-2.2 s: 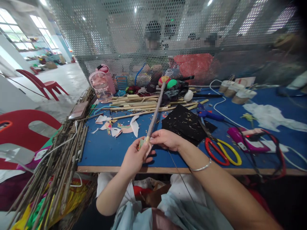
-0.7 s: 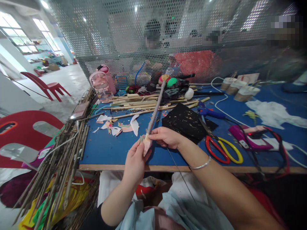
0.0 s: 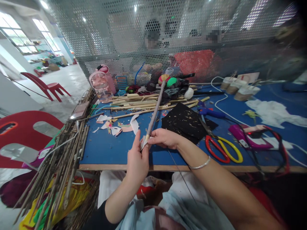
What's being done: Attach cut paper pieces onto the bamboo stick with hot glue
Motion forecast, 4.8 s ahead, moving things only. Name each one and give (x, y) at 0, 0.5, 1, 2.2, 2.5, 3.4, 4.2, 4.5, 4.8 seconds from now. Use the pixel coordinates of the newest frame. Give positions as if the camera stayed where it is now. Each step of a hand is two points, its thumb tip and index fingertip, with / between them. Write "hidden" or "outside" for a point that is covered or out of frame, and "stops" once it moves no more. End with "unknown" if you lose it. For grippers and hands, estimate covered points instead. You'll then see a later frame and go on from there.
thin black thread: (180, 172) (179, 171) (179, 167) (185, 173) (185, 173) (185, 173) (185, 168) (183, 165) (183, 166)
left hand: (149, 144)/(139, 131) (142, 150)/(143, 150) (145, 147)/(149, 147) (146, 144)/(147, 140) (145, 145)/(145, 140) (145, 156)/(144, 150) (150, 146)/(148, 143) (151, 145)/(150, 145) (152, 145)/(154, 142)
right hand: (146, 141)/(147, 143) (146, 140)/(146, 142) (149, 132)/(154, 133) (157, 145)/(156, 138) (147, 142)/(149, 135) (152, 143)/(149, 143) (153, 144)/(152, 145) (152, 141)/(152, 145) (151, 140)/(153, 145)

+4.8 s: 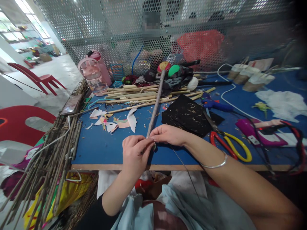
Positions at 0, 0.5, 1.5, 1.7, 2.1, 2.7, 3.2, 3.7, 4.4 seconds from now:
thin black thread: (186, 169) (186, 168) (192, 174) stops
left hand: (151, 144)/(153, 140) (135, 149)/(138, 153) (151, 144)/(151, 135) (151, 145)/(149, 135) (156, 143)/(147, 131) (156, 141)/(149, 128) (153, 137)/(145, 126) (153, 138)/(150, 127) (142, 153)/(150, 153)
right hand: (149, 139)/(151, 144) (151, 135)/(153, 139) (165, 139)/(158, 136) (164, 145)/(156, 136) (164, 141)/(155, 138) (163, 143)/(156, 139) (161, 145)/(156, 141) (158, 142)/(152, 142) (159, 140)/(154, 143)

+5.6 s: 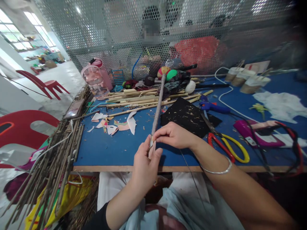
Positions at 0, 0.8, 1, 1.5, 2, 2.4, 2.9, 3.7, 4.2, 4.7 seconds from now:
gray wrapped stick with colorful ball and paper tip: (158, 106) (154, 106) (154, 105) (155, 106) (154, 106) (154, 106) (154, 106) (147, 105) stops
thin black thread: (191, 174) (191, 175) (192, 175) (192, 176) (191, 176) (191, 175) (190, 177) (177, 180) (176, 187) (179, 189)
left hand: (157, 148)/(151, 136) (148, 141)/(143, 133) (148, 142)/(142, 134) (148, 146)/(145, 134) (147, 145)/(143, 135) (144, 144)/(144, 134) (143, 147)/(149, 139) (134, 139)/(135, 138) (133, 142)/(138, 143) (135, 141)/(136, 136)
right hand: (156, 140)/(153, 143) (150, 139)/(147, 138) (149, 139)/(145, 138) (148, 138)/(147, 139) (147, 140)/(145, 141) (149, 139)/(148, 136) (146, 135)/(146, 140) (141, 140)/(136, 133) (138, 142)/(135, 136) (139, 140)/(137, 136)

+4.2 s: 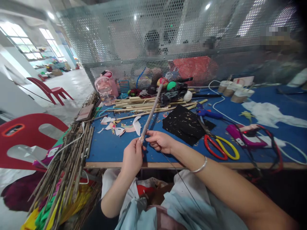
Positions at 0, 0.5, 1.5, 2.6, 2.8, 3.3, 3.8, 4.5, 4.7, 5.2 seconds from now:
thin black thread: (179, 175) (180, 175) (176, 174) (176, 170) (179, 169) (179, 168) (180, 168) (179, 180) (176, 175) (177, 178)
left hand: (141, 140)/(145, 141) (142, 139)/(143, 136) (147, 138)/(142, 132) (147, 138)/(144, 143) (147, 137)/(146, 142) (148, 138)/(148, 142) (149, 138)/(148, 143) (144, 136)/(146, 141) (142, 137)/(146, 140) (148, 151)/(144, 147)
right hand: (145, 140)/(142, 136) (146, 138)/(144, 135) (145, 141)/(144, 139) (147, 139)/(139, 135) (147, 135)/(147, 131) (148, 139)/(144, 138) (142, 133)/(137, 130) (147, 142)/(147, 139) (147, 141)/(146, 138) (146, 144)/(146, 141)

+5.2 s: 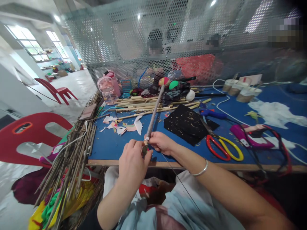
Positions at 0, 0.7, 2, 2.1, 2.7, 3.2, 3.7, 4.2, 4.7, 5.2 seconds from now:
left hand: (149, 150)/(145, 146) (149, 144)/(146, 140) (141, 143)/(140, 142) (145, 146)/(138, 145) (146, 142)/(144, 141) (148, 150)/(142, 142) (142, 142)/(146, 149) (144, 151)/(141, 155) (143, 152)/(143, 152) (140, 147)/(140, 145)
right hand: (146, 143)/(146, 140) (149, 139)/(149, 139) (144, 137)/(147, 139) (143, 137)/(147, 139) stops

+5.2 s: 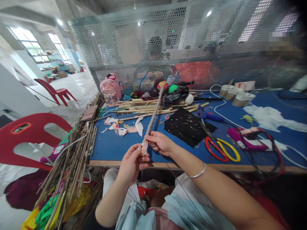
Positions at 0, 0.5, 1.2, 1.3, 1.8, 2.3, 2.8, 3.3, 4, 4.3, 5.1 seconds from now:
gray wrapped stick with colorful ball and paper tip: (154, 114) (152, 113) (152, 114) (151, 113) (154, 113) (155, 113) (162, 111) (166, 93) (112, 129) (102, 142) (219, 179)
thin black thread: (176, 178) (174, 177) (174, 179) (174, 178) (175, 178) (176, 177) (185, 181) (212, 204) (195, 188) (210, 194) outside
left hand: (143, 147)/(142, 145) (143, 145)/(141, 146) (142, 146)/(140, 146) (142, 144)/(140, 144) (149, 150)/(140, 142) (149, 144)/(144, 145) (163, 127)/(157, 134) (183, 141)/(180, 140) (154, 147)/(150, 148) (179, 168)/(175, 157) (225, 184)/(213, 190)
right hand: (144, 136)/(149, 139) (144, 135)/(145, 136) (143, 137)/(146, 138) (144, 138)/(145, 138) (144, 137)/(148, 139) (147, 137)/(150, 138) (155, 138)/(160, 141) (176, 160)/(185, 164) (164, 157)/(166, 160) (179, 163)/(178, 166) (242, 163)/(214, 163)

